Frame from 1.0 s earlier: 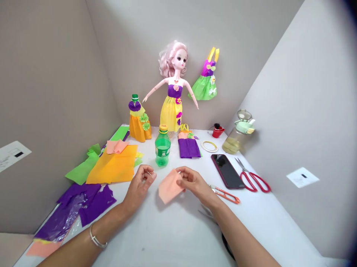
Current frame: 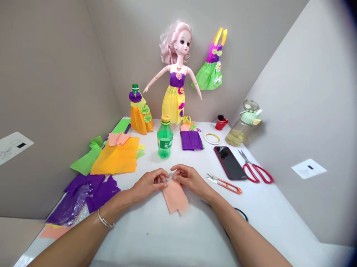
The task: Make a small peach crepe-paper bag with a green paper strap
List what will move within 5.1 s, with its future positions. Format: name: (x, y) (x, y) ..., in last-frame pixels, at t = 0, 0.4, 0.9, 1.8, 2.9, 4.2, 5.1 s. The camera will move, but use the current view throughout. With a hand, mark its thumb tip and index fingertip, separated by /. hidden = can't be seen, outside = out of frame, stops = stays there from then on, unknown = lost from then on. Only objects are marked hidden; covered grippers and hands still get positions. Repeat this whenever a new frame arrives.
folded peach crepe-paper piece: (175, 197) (173, 192) (168, 194) stops
left hand: (168, 185)/(169, 179) (165, 181)/(164, 182) (164, 180)/(162, 183) (166, 179)/(161, 182) (169, 184)/(166, 184) (168, 180)/(166, 181) (169, 180)/(168, 174)
right hand: (173, 177)/(171, 172) (177, 177)/(171, 174) (177, 181)/(173, 182) (174, 180)/(174, 180) (172, 181)/(172, 179) (171, 181)/(171, 183) (171, 181)/(167, 186)

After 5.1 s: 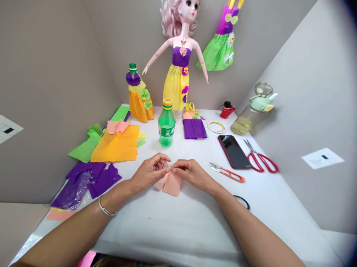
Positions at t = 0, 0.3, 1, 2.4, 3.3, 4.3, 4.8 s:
folded peach crepe-paper piece: (170, 182) (170, 182) (175, 169) (177, 159) (178, 160) (177, 162) (177, 163)
left hand: (170, 169)/(170, 162) (170, 169)/(170, 162) (161, 166)/(168, 170) (171, 164)/(167, 166) (168, 161)/(169, 166) (170, 163)/(164, 168) (170, 163)/(164, 168)
right hand: (173, 170)/(169, 174) (174, 170)/(171, 174) (182, 157)/(181, 161) (187, 151)/(184, 154) (188, 150)/(185, 154) (186, 152)/(187, 160) (185, 152)/(184, 158)

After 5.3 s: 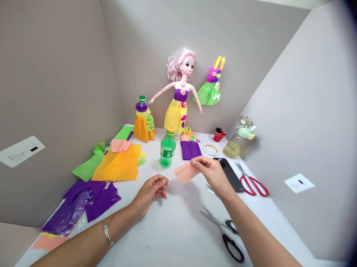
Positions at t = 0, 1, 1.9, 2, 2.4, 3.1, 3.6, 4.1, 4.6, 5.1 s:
folded peach crepe-paper piece: (187, 172) (171, 134) (166, 136) (169, 128) (188, 155) (177, 184) (176, 184) (175, 184) (176, 188) (180, 185)
left hand: (168, 180)/(167, 184) (168, 187)/(168, 187) (169, 187)/(169, 188) (169, 187)/(169, 187) (163, 175)/(164, 178) (165, 196)/(176, 186) (165, 192)/(173, 190) (167, 188)/(169, 190) (168, 192)/(171, 194) (167, 183)/(165, 182)
right hand: (192, 161)/(191, 165) (171, 126)/(171, 130) (168, 127)/(167, 130) (172, 118)/(172, 121) (195, 147)/(194, 150) (184, 180)/(184, 183) (183, 179)/(181, 181) (183, 179)/(182, 182) (182, 181)/(181, 184) (186, 176)/(185, 180)

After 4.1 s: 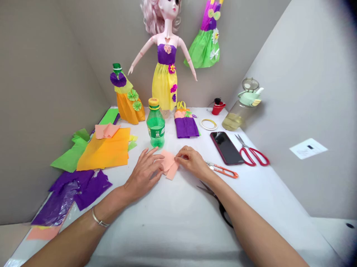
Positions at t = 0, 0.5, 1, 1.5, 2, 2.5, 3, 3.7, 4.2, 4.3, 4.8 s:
folded peach crepe-paper piece: (168, 165) (169, 169) (172, 165) (169, 189) (168, 187) (166, 179) (167, 179) (167, 179) (168, 181) (169, 181) (173, 176)
left hand: (159, 169)/(162, 172) (160, 174)/(164, 175) (158, 165)/(156, 164) (167, 176)/(169, 167) (168, 178)/(167, 168) (165, 172)/(163, 165) (165, 173)/(163, 166) (166, 170)/(163, 164) (167, 171)/(164, 163) (169, 173)/(165, 163) (171, 179)/(171, 169)
right hand: (177, 158)/(176, 161) (175, 160)/(175, 164) (179, 155)/(179, 160) (170, 174)/(171, 179) (169, 174)/(170, 177) (169, 167)/(170, 166) (170, 168)/(170, 171) (166, 171)/(168, 169) (166, 171)/(168, 174) (167, 169)/(169, 172) (172, 164)/(174, 168)

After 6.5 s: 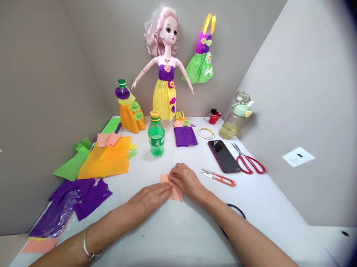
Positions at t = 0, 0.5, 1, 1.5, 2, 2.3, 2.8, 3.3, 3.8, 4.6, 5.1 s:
left hand: (159, 199)/(175, 193) (153, 204)/(173, 193) unknown
right hand: (172, 177)/(171, 180) (173, 173)/(172, 168) (174, 185)/(166, 166) (188, 204)/(185, 187) (214, 154)/(227, 149) (213, 155)/(223, 149) (174, 168)/(169, 166) (232, 159)/(225, 149) (237, 157)/(232, 145) (233, 159)/(226, 146) (240, 159)/(231, 149)

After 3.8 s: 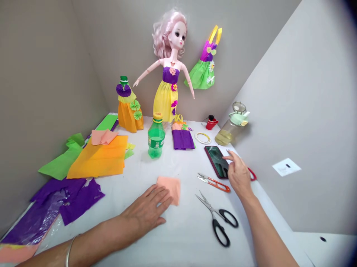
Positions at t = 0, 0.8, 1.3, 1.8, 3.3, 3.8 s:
right hand: (232, 164)/(228, 151) (228, 165)/(223, 152) (235, 166)/(227, 155) (240, 166)/(234, 157) (191, 204)/(181, 196) (186, 196)/(175, 193)

